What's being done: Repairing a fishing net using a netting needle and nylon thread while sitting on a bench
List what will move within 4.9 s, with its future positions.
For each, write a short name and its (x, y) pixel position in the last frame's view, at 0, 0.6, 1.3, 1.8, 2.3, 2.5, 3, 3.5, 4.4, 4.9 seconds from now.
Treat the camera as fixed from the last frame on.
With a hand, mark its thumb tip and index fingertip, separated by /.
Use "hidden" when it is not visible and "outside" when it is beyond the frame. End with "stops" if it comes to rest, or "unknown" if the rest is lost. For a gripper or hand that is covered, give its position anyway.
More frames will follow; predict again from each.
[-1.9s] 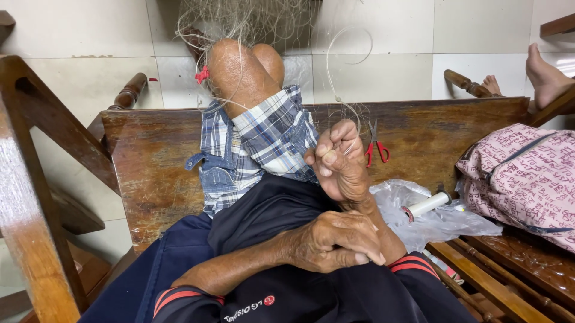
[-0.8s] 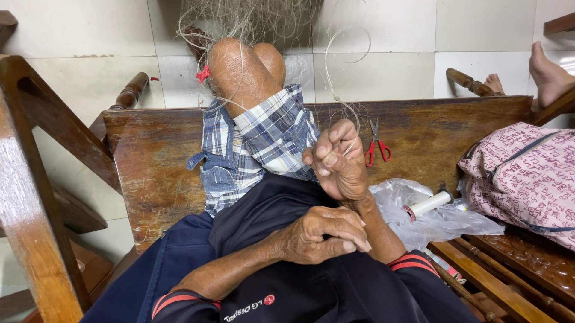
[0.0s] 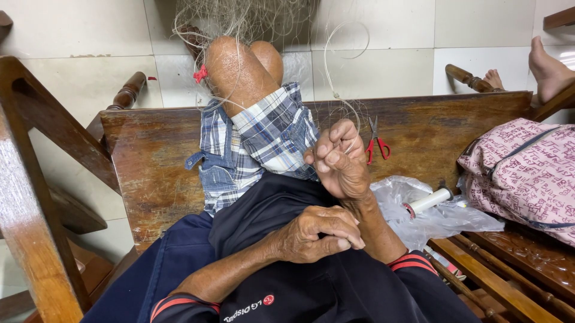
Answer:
nylon fishing net with white edge cord: (347, 109) (349, 109) (347, 103) (347, 102) (353, 100) (352, 102) (354, 102) (364, 104) (379, 90) (382, 87)
left hand: (350, 245)/(361, 244) (350, 241)/(360, 240) (351, 238)/(360, 237) (352, 243)/(362, 241) (349, 242)/(359, 243) (348, 240)/(358, 239) (353, 245)/(364, 243) (348, 243)/(359, 241) (381, 232)/(393, 234) (389, 227)/(400, 229)
right hand: (329, 156)/(336, 138) (331, 154)/(338, 137) (331, 141)/(336, 125) (331, 140)/(339, 123) (335, 137)/(344, 119) (342, 139)/(339, 117) (343, 142)/(341, 118) (347, 133)/(349, 128) (379, 112)/(376, 103) (384, 107)/(371, 98)

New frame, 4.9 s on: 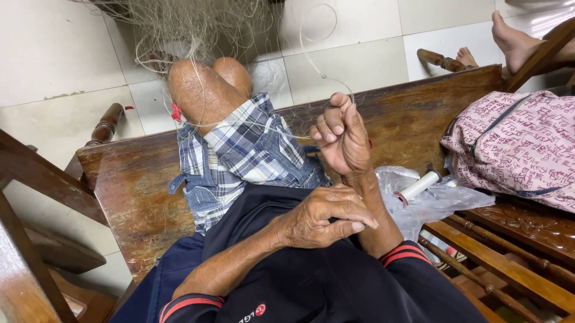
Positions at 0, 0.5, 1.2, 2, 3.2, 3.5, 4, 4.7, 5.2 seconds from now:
blue netting needle: hidden hidden hidden (237, 120) (230, 73) (221, 81) (201, 99) (216, 77) (212, 139)
nylon fishing net with white edge cord: (342, 88) (346, 91) (345, 97) (354, 96) (353, 96) (354, 96) (345, 97) (356, 97) (360, 92)
left hand: (366, 225)/(377, 225) (369, 239)/(382, 238) (366, 241)/(378, 237) (219, 119)/(217, 99) (205, 67)/(199, 54) (216, 96)/(206, 82) (178, 94)/(176, 78) (208, 64)/(207, 41) (203, 141)/(217, 127)
right hand: (349, 107)/(335, 100) (325, 123)/(326, 113) (324, 128)/(325, 130) (329, 122)/(330, 124) (327, 126)/(330, 129) (333, 124)/(333, 128) (322, 126)/(323, 129) (333, 123)/(334, 125) (339, 116)/(341, 117)

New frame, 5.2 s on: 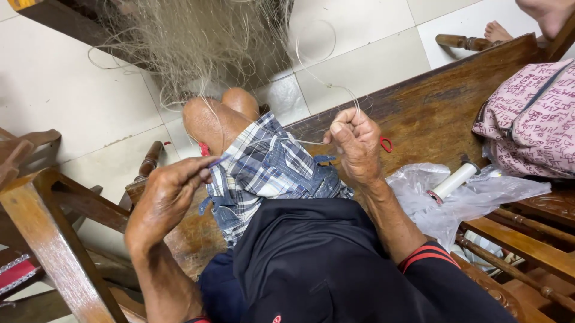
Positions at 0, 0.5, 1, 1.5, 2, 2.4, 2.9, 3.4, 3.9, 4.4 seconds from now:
blue netting needle: (214, 162) (245, 117) (270, 124) (295, 131) (320, 138) (320, 143) (335, 151) (337, 159) (335, 207) (362, 240)
nylon fishing net with white edge cord: (349, 97) (343, 102) (345, 105) (346, 105) (344, 103) (340, 105) (344, 99) (331, 107) (320, 117) (314, 114)
left hand: (205, 165)/(217, 151) (232, 125)/(242, 115) (312, 113)/(306, 119) (319, 122)/(304, 131) (314, 124)/(300, 132) (315, 129)/(306, 136) (324, 147)/(331, 127) (330, 158)/(329, 147) (351, 229)/(361, 228) (354, 238)/(365, 233)
right hand: (332, 123)/(335, 123) (324, 133)/(328, 135) (328, 140)/(333, 143) (330, 143)/(334, 145) (330, 143)/(332, 147) (327, 144)/(332, 146) (324, 133)/(325, 137) (309, 148)/(309, 141) (301, 155)/(303, 156) (298, 150)/(299, 150)

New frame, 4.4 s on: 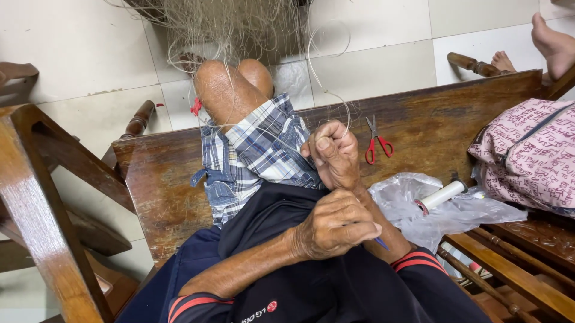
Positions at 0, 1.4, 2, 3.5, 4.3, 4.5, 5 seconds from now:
blue netting needle: (377, 240) (386, 243) (385, 247) (390, 254) (379, 242) (378, 245) (361, 231)
nylon fishing net with white edge cord: (342, 105) (341, 100) (342, 98) (340, 91) (347, 99) (347, 102) (346, 103)
left hand: (371, 236)/(380, 233) (383, 241)/(386, 244) (382, 247)/(384, 249) (386, 255)/(388, 259) (377, 244)/(382, 241) (374, 245)/(381, 242) (360, 233)/(369, 228)
right hand: (319, 138)/(319, 139) (325, 129)/(323, 128) (329, 123)/(325, 120) (323, 109)/(322, 115) (346, 109)/(331, 105) (341, 114)/(330, 108) (343, 117)/(331, 108)

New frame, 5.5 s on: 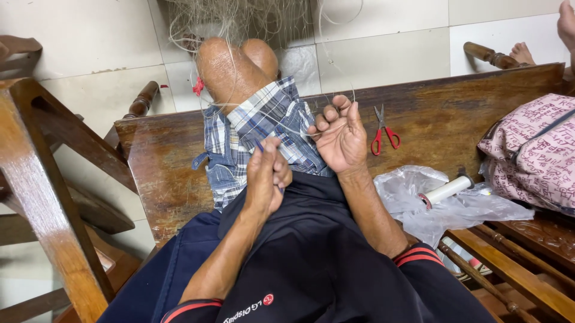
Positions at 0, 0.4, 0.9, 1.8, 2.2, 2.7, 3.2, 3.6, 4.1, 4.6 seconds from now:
blue netting needle: (264, 154) (238, 124) (204, 133) (173, 151) (176, 151) (193, 146) (198, 144) (206, 141) (201, 134) (196, 123)
nylon fishing net with white edge cord: (349, 92) (337, 98) (333, 112) (317, 115) (326, 115) (334, 112) (337, 110) (341, 110) (331, 110) (328, 116)
left hand: (271, 143)/(279, 142) (245, 110)/(252, 109) (208, 119)/(218, 121) (161, 137)/(179, 139) (164, 135)/(180, 136) (182, 126)/(196, 129) (188, 124)/(201, 128) (194, 120)/(208, 124) (192, 113)/(202, 115) (185, 100)/(196, 100)
right hand: (356, 104)/(336, 97) (346, 106)/(325, 102) (338, 107)/(318, 101) (342, 97)/(318, 91) (347, 93)/(331, 83) (356, 91)/(342, 78) (364, 85)/(344, 69) (364, 85)/(347, 68) (331, 99)/(322, 84) (342, 91)/(322, 79)

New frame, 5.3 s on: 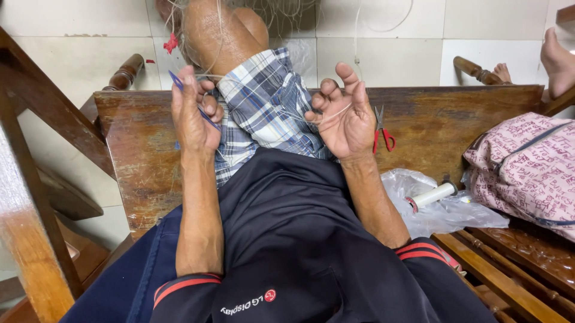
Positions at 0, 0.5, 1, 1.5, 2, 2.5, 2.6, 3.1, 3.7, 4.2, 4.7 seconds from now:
blue netting needle: (195, 101) (193, 118) (186, 106) (285, 129) (292, 129) (293, 125) (294, 127) (299, 131) (296, 129) stops
nylon fishing net with white edge cord: (343, 109) (345, 110) (342, 109) (341, 117) (342, 122) (344, 122) (344, 124) (347, 125) (349, 122) (345, 119) (343, 119)
left hand: (187, 77)/(192, 71) (196, 100)/(201, 105) (195, 107)/(211, 108) (305, 120)/(307, 113) (309, 120)/(312, 118) (312, 121)/(314, 120) (313, 122)/(315, 121) (318, 128)/(319, 125) (315, 126)/(317, 124) (315, 132)/(313, 128) (315, 131)/(312, 127)
right hand: (361, 84)/(340, 68) (367, 83)/(347, 64) (367, 81)/(347, 59) (361, 92)/(341, 76) (361, 101)/(342, 86) (352, 106)/(340, 96) (354, 108)/(339, 98) (357, 111)/(343, 100) (342, 123)/(340, 114) (340, 121)/(336, 113) (337, 120)/(333, 113)

